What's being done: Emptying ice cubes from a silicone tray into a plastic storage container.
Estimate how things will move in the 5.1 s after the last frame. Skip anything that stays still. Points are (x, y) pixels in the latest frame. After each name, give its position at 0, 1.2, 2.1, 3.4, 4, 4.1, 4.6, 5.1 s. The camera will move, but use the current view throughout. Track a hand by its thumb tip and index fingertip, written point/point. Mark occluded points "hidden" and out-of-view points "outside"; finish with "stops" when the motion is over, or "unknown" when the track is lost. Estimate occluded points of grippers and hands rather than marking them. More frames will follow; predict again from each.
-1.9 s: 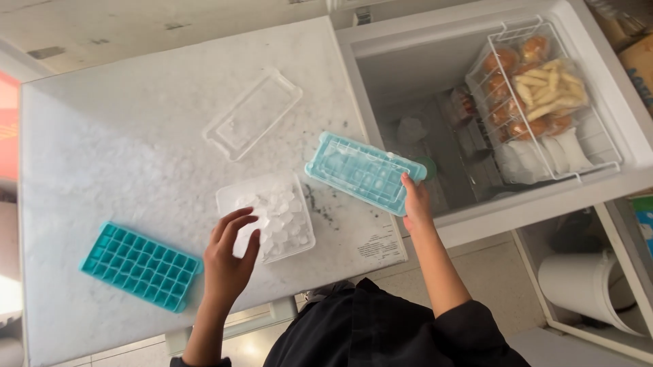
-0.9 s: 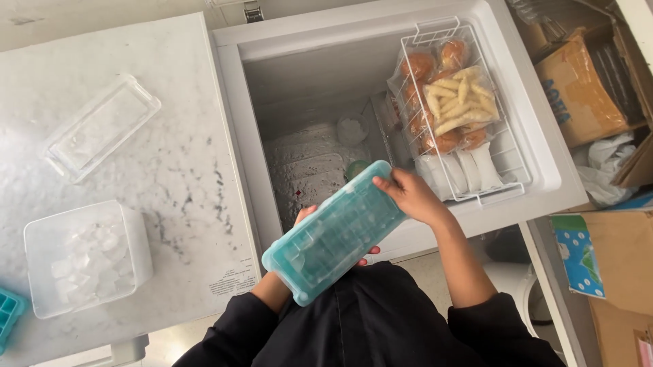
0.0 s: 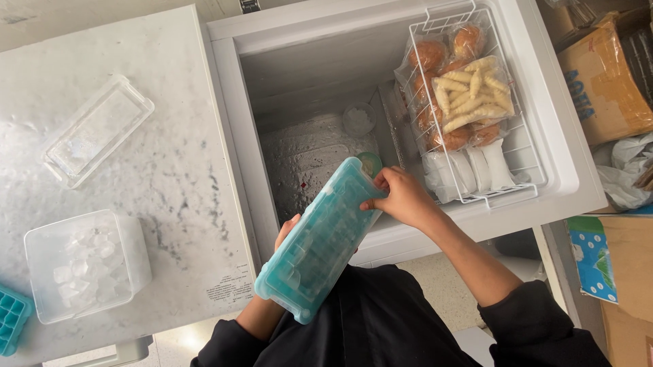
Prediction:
teal silicone ice cube tray: (318, 241) (324, 246) (308, 197) (226, 268) (205, 326) (231, 309) (328, 236) (372, 232)
clear plastic tray lid: (321, 241) (328, 246) (344, 209) (279, 176) (170, 215) stops
left hand: (297, 210)/(338, 212) (261, 242)/(299, 240) (264, 223)/(300, 223) (205, 262)/(251, 256) (155, 302)/(213, 277) (165, 291)/(223, 270) (225, 229)/(272, 229) (303, 249)/(305, 226)
right hand: (360, 210)/(378, 189) (341, 200)/(367, 167) (364, 142)/(369, 145) (335, 178)/(341, 183) (226, 225)/(216, 212) (238, 223)/(229, 216) (385, 178)/(380, 195) (499, 218)/(435, 197)

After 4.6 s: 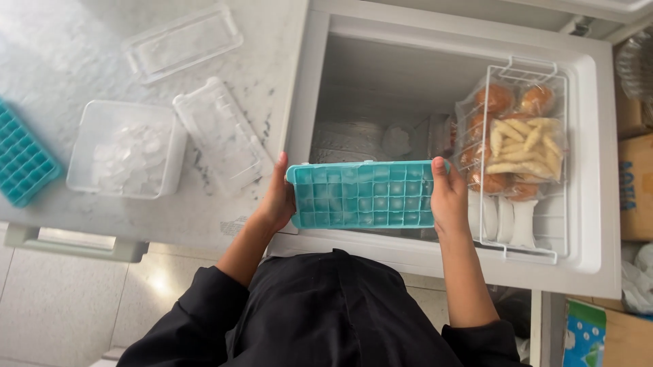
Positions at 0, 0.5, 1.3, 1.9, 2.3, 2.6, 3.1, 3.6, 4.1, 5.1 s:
teal silicone ice cube tray: (365, 195) (425, 186) (454, 203) (389, 197) (383, 197) (392, 175) (407, 188) (412, 185) (423, 197) (383, 172)
left hand: (279, 153)/(314, 173) (367, 170)/(367, 159) (386, 133)/(389, 148) (354, 126)/(352, 150) (352, 132)/(353, 158) (365, 114)/(350, 142) (362, 119)/(353, 162) (405, 162)/(386, 162) (372, 144)/(372, 176) (359, 132)/(367, 142)
right hand: (439, 159)/(426, 175) (552, 208)/(486, 183) (583, 210)/(507, 218) (468, 158)/(440, 187) (446, 153)/(423, 179) (459, 133)/(445, 162) (506, 159)/(484, 186) (422, 160)/(414, 168) (410, 161)/(421, 191) (421, 150)/(405, 160)

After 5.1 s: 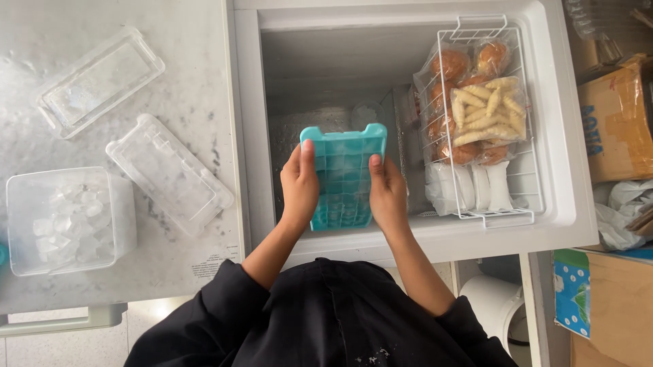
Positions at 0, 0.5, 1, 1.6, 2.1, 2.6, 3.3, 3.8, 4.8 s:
teal silicone ice cube tray: (342, 181) (364, 193) (360, 177) (348, 172) (339, 228) (347, 261) (333, 236) (337, 207) (361, 246)
left hand: (307, 146)/(321, 152) (330, 167)/(344, 184) (341, 124)/(341, 162) (328, 171)/(324, 172) (340, 225)/(317, 214) (345, 293)/(336, 267) (331, 276)/(343, 257) (334, 229)/(351, 217) (277, 194)/(283, 229)
right hand: (375, 154)/(363, 164) (433, 177)/(385, 176) (432, 133)/(389, 152) (416, 139)/(391, 149) (389, 173)/(370, 176) (363, 235)/(361, 235) (349, 215)/(356, 213) (361, 187)/(357, 188) (471, 223)/(435, 215)

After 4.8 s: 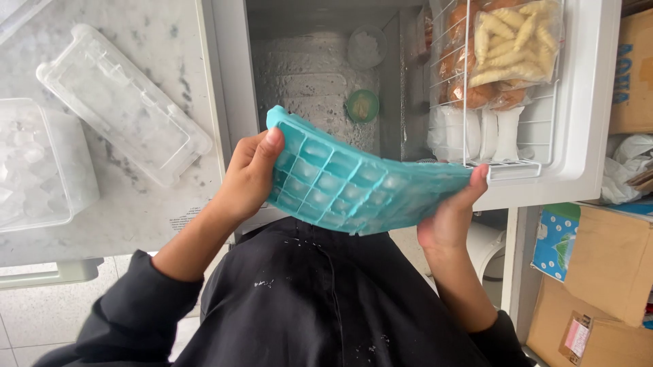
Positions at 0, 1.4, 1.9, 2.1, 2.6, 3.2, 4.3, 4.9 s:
teal silicone ice cube tray: (365, 189) (360, 163) (367, 107) (379, 88) (323, 98) (144, 201) (63, 173) (58, 182)
left hand: (274, 126)/(280, 167) (318, 85)/(319, 131) (271, 35)/(306, 73) (308, 80)/(355, 88) (340, 159)/(305, 113) (84, 206)/(137, 202) (60, 205)/(55, 207) (32, 214)/(26, 219)
right hand: (488, 167)/(446, 159) (450, 121)/(406, 146) (459, 121)/(423, 122) (474, 126)/(436, 114) (416, 175)/(377, 146) (143, 178)/(168, 92) (66, 161)/(72, 88) (70, 169)/(66, 115)

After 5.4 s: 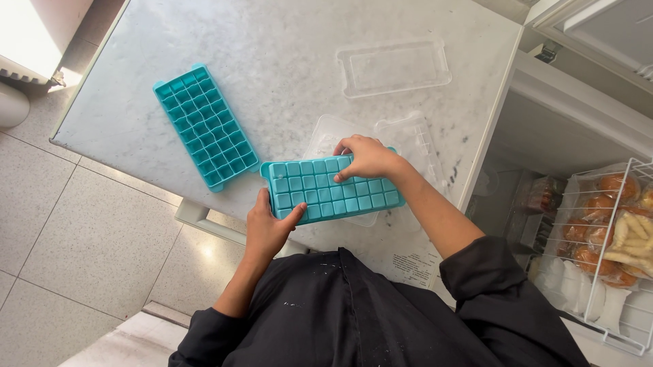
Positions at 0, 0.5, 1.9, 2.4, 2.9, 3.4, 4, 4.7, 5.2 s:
teal silicone ice cube tray: (334, 187) (335, 183) (341, 157) (342, 153) (350, 144) (337, 163) (350, 167) stops
left hand: (308, 205)/(283, 201) (300, 193)/(275, 184) (335, 168)/(280, 132) (342, 148)/(288, 133) (348, 151)/(267, 95) (318, 180)/(296, 145) (336, 184)/(310, 132) (327, 189)/(301, 138) (345, 188)/(310, 139)
right hand: (337, 183)/(338, 157) (340, 178)/(349, 154) (354, 145)/(364, 137) (368, 151)/(374, 128) (384, 150)/(383, 130) (364, 174)/(370, 156) (369, 185)/(377, 167) (356, 187)/(377, 169) (358, 188)/(379, 173)

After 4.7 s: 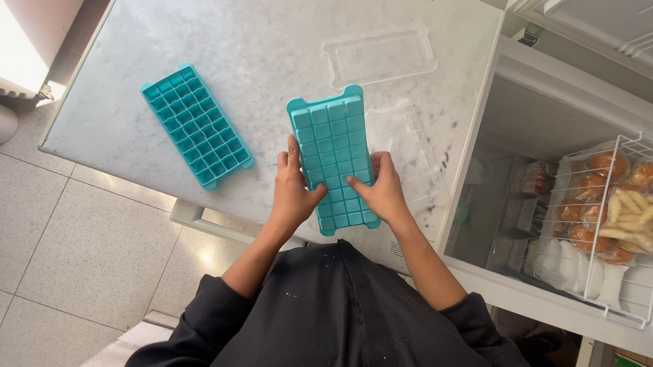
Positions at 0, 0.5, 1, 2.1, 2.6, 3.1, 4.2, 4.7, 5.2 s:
teal silicone ice cube tray: (335, 163) (338, 163) (345, 157) (353, 154) (355, 143) (338, 160) (332, 141) stops
left hand: (319, 184)/(289, 134) (337, 182)/(298, 135) (340, 176)/(312, 138) (337, 177)/(319, 136) (340, 168)/(318, 125) (326, 182)/(303, 145) (326, 182)/(290, 134) (330, 184)/(300, 131) (336, 182)/(294, 135)
right hand: (348, 180)/(368, 162) (349, 181)/(370, 165) (353, 190)/(377, 163) (348, 184)/(374, 163) (365, 180)/(389, 150) (360, 184)/(367, 151) (368, 173)/(370, 142) (373, 181)/(374, 151) (349, 187)/(369, 152)

